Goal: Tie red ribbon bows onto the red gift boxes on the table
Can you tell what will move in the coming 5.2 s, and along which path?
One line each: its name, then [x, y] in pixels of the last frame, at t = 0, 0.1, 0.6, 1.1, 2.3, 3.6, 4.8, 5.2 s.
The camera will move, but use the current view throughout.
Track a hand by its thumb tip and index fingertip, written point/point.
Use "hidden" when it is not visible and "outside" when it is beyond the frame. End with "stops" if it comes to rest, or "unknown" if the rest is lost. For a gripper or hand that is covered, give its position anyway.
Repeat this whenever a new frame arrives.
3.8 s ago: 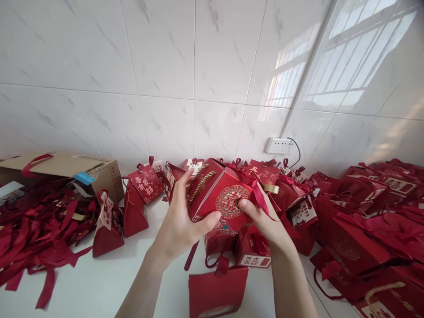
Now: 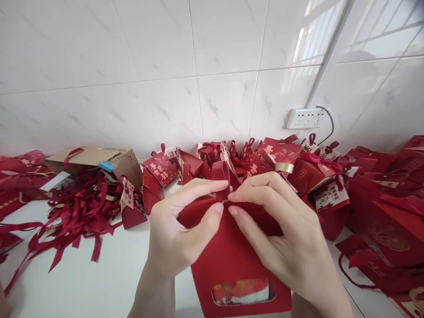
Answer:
red gift box with window and ribbon loop: [235, 256] [234, 254] [238, 243] [242, 255] [238, 253] [238, 254] [239, 262] [240, 261]
left hand: [216, 203]/[226, 186] [216, 203]/[225, 185] [217, 188]/[225, 175] [224, 201]/[240, 183] [221, 205]/[237, 182] [222, 204]/[235, 177] [221, 207]/[235, 177] [222, 201]/[236, 175]
right hand: [238, 211]/[228, 204] [237, 206]/[227, 204] [235, 192]/[229, 198] [243, 198]/[238, 189] [240, 206]/[236, 196] [242, 206]/[237, 206] [242, 205]/[238, 209] [248, 205]/[239, 204]

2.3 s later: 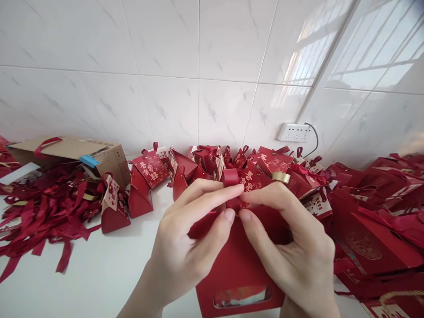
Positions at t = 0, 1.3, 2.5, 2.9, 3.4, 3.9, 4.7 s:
red gift box with window and ribbon loop: [237, 262] [243, 270] [240, 277] [241, 276] [240, 277] [239, 277] [272, 205]
left hand: [225, 211]/[245, 188] [225, 210]/[242, 183] [224, 213]/[243, 183] [225, 207]/[244, 181] [224, 205]/[242, 181] [224, 206]/[241, 180] [222, 213]/[196, 150]
right hand: [245, 213]/[243, 202] [247, 213]/[243, 213] [247, 212]/[243, 217] [252, 212]/[243, 211] [248, 210]/[241, 210] [247, 207]/[239, 207] [314, 184]/[327, 171]

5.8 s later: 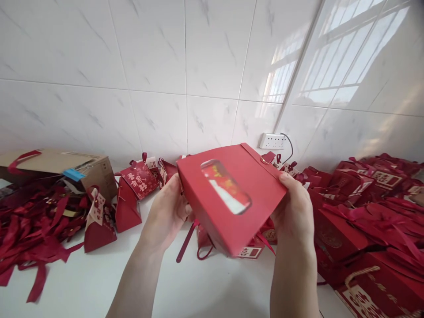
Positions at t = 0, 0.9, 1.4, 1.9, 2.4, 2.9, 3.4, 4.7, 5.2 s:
red gift box with window and ribbon loop: [231, 194] [237, 182] [272, 217] [236, 237] [219, 251] [217, 253] [220, 256] [221, 260] [221, 259]
left hand: [182, 178]/[200, 180] [187, 172]/[200, 169] [231, 261]/[206, 177] [208, 201]/[200, 179] [215, 205]/[221, 194] [211, 209]/[223, 194] [213, 207]/[223, 190] [214, 206]/[225, 191] [210, 208]/[225, 193]
right hand: [278, 172]/[271, 176] [300, 174]/[290, 184] [300, 170]/[288, 171] [260, 189]/[259, 195] [231, 202]/[226, 200] [229, 207]/[229, 205] [231, 207]/[231, 204] [234, 207]/[230, 204] [234, 209]/[230, 205]

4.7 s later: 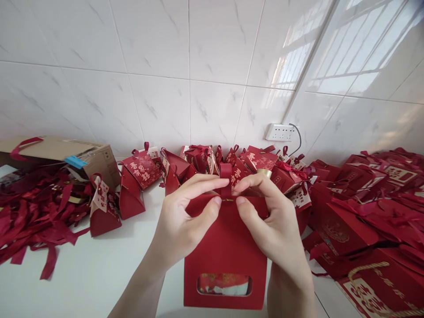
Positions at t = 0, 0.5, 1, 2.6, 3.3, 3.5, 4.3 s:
red gift box with window and ribbon loop: [226, 252] [226, 252] [226, 251] [271, 186] [263, 197] [259, 221] [226, 246]
left hand: [218, 196]/[231, 181] [214, 198]/[231, 183] [215, 201]/[231, 184] [213, 196]/[217, 166] [206, 206]/[227, 182] [210, 289]/[232, 202] [210, 208]/[205, 169]
right hand: [239, 198]/[236, 195] [240, 200]/[236, 196] [238, 199]/[236, 196] [345, 191]/[339, 157] [334, 178]/[330, 151] [312, 180]/[308, 156] [259, 214]/[236, 191]

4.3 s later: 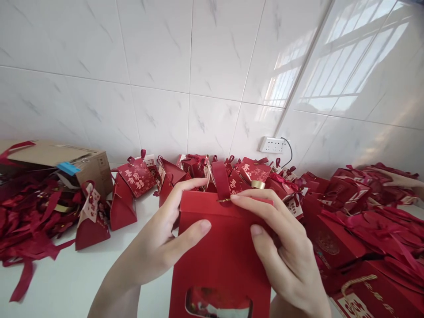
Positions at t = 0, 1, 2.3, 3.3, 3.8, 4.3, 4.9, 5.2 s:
red gift box with window and ribbon loop: [223, 258] [221, 260] [218, 266] [217, 269] [218, 268] [220, 260] [219, 267] [219, 273]
left hand: [207, 219]/[203, 180] [210, 215]/[201, 182] [202, 218]/[203, 181] [203, 220]/[219, 199] [198, 215]/[218, 197] [209, 222]/[228, 201] [218, 230]/[238, 211] [217, 232]/[239, 213]
right hand: [253, 225]/[233, 202] [254, 214]/[244, 194] [241, 222]/[230, 204] [244, 225]/[219, 218] [242, 221]/[227, 205] [233, 218]/[231, 210] [236, 218]/[234, 222] [231, 219]/[233, 225]

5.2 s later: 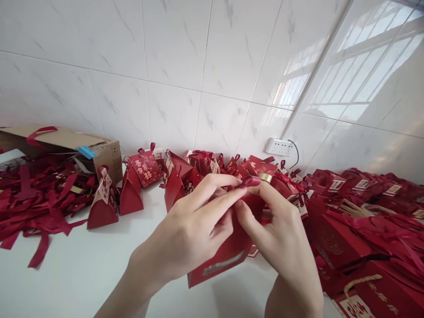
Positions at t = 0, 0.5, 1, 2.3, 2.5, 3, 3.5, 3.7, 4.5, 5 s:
red gift box with window and ribbon loop: [227, 243] [226, 241] [225, 245] [229, 261] [228, 261] [228, 249] [228, 247] [228, 250] [227, 244] [227, 242]
left hand: [226, 208]/[249, 190] [226, 206]/[250, 190] [225, 207]/[251, 191] [217, 208]/[238, 187] [218, 209]/[238, 188] [227, 216]/[253, 198] [225, 210]/[250, 194] [226, 213]/[251, 196] [216, 201]/[237, 178] [216, 199]/[235, 179]
right hand: [239, 200]/[241, 206] [244, 199]/[241, 205] [239, 200]/[239, 203] [252, 207]/[243, 205] [249, 208]/[242, 204] [242, 207]/[245, 211] [253, 206]/[248, 213] [246, 208]/[244, 213] [237, 210]/[237, 196] [235, 212]/[235, 211]

